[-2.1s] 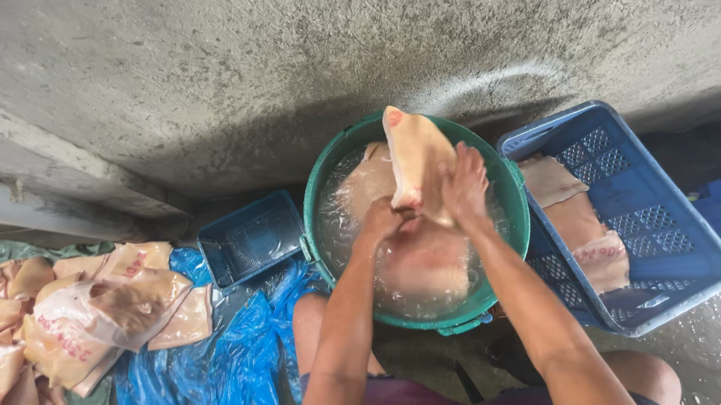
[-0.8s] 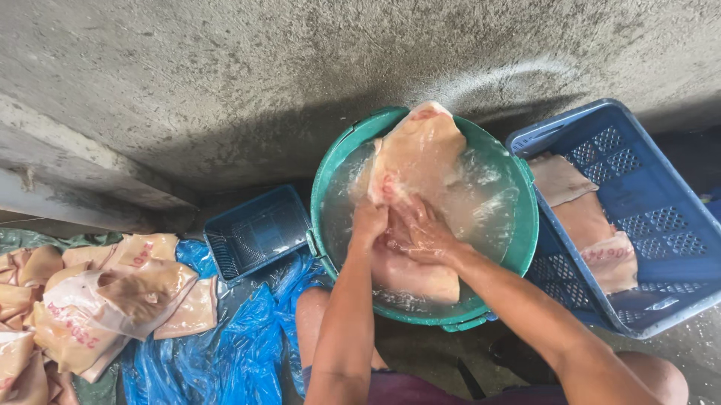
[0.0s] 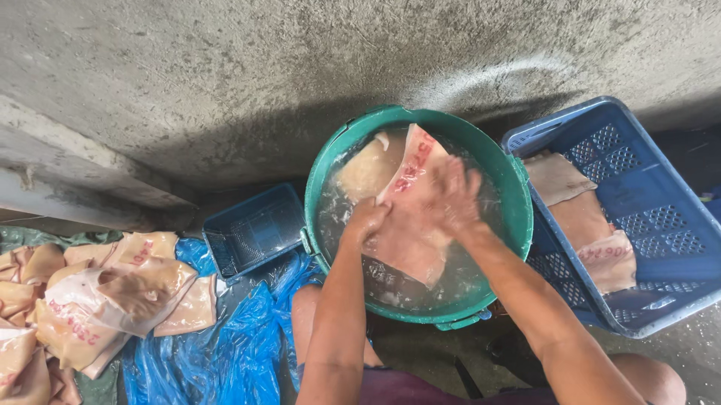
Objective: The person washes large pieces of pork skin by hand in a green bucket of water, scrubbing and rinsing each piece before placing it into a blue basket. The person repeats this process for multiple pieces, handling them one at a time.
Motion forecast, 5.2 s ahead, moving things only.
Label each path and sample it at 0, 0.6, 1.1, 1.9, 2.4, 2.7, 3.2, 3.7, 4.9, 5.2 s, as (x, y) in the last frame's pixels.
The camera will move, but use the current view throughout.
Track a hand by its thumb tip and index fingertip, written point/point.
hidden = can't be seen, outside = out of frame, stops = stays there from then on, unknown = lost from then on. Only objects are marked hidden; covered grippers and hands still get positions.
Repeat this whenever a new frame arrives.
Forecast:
pale pink pork skin with red stamp: (412, 210) (433, 204) (427, 214) (413, 226) (411, 217) (424, 220) (420, 213) (434, 232) (420, 201) (415, 205)
left hand: (388, 206)/(383, 207) (391, 208)/(386, 197) (387, 193)/(413, 199) (385, 218)/(378, 213) (381, 204)/(377, 192) (384, 202)/(382, 176) (397, 241)/(391, 209) (414, 274)/(398, 257) (380, 222)/(365, 212) (376, 210)/(370, 202)
right hand: (418, 208)/(435, 171) (395, 260)/(406, 210) (456, 238)/(431, 225) (409, 207)/(416, 188) (424, 202)/(445, 183) (463, 195)/(462, 180) (426, 191)/(431, 173) (442, 202)/(452, 195) (394, 225)/(401, 198) (408, 237)/(404, 226)

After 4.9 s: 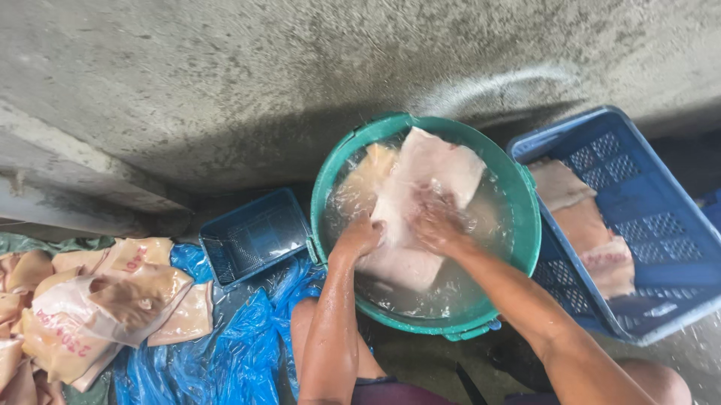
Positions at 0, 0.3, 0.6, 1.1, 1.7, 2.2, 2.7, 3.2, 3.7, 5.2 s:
pale pink pork skin with red stamp: (421, 206) (417, 210) (421, 223) (425, 212) (412, 206) (409, 208) (424, 201) (426, 219) (419, 220) (498, 207)
left hand: (382, 227)/(365, 217) (377, 216)/(371, 207) (395, 213)/(396, 205) (394, 235)/(380, 217) (381, 216)/(371, 192) (369, 215)/(370, 198) (373, 196)/(387, 194) (388, 227)/(379, 214) (408, 186)/(395, 177) (467, 216)/(460, 176)
right hand: (396, 231)/(402, 203) (410, 243)/(405, 231) (448, 221)/(454, 210) (456, 168)/(467, 149) (392, 246)/(390, 219) (392, 291)/(381, 238) (464, 200)/(455, 180) (394, 244)/(400, 207) (431, 256)/(449, 215) (537, 211)/(543, 163)

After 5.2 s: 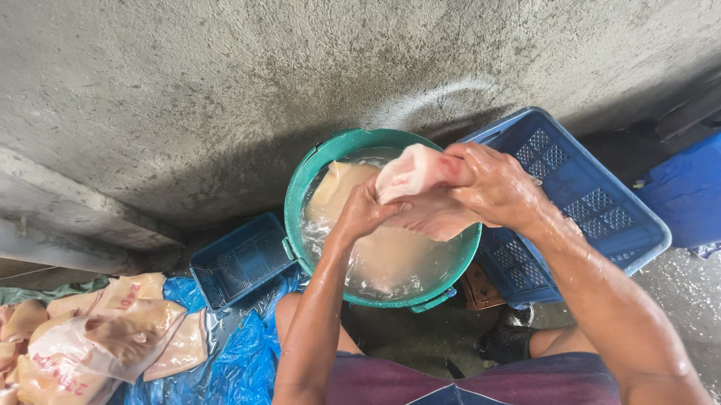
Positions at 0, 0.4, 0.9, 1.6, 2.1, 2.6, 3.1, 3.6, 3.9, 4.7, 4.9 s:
pale pink pork skin with red stamp: (425, 191) (444, 215) (457, 221) (635, 210) (557, 263) (535, 273) (560, 242) stops
left hand: (410, 206)/(401, 175) (401, 217)/(410, 195) (420, 225)/(421, 204) (596, 213)/(589, 193) (535, 252)/(530, 250) (506, 272)/(507, 254) (552, 209)/(546, 172) (385, 198)/(375, 164) (347, 218)/(317, 206) (371, 264)/(357, 251) (374, 234)/(358, 201)
right hand: (458, 191)/(455, 153) (451, 225)/(454, 198) (460, 233)/(477, 213) (648, 227)/(686, 209) (581, 241)/(589, 226) (568, 253)/(568, 243) (555, 196)/(576, 177) (411, 198)/(419, 171) (371, 210)/(392, 190) (385, 216)/(378, 206) (384, 234)/(378, 227)

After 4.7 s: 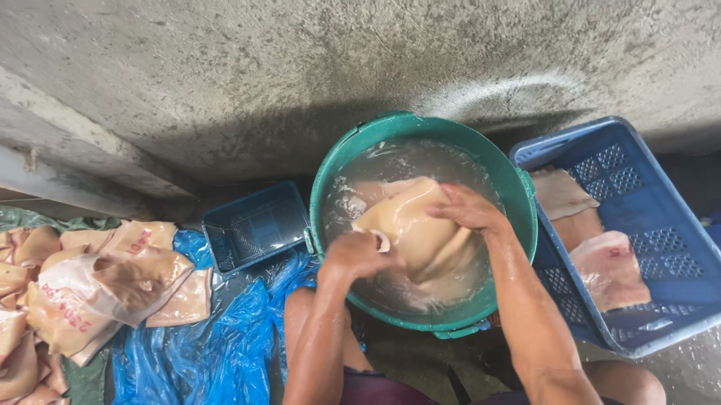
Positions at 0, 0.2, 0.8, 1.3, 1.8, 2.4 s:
left hand: (404, 262)/(389, 243) (415, 232)/(402, 191) (378, 221)/(372, 215) (381, 210)/(377, 199) (390, 210)/(376, 180) (379, 209)/(373, 207)
right hand: (427, 211)/(420, 197) (421, 230)/(415, 220) (396, 219)/(393, 206) (396, 222)/(408, 195) (417, 199)/(421, 186) (404, 228)/(401, 209)

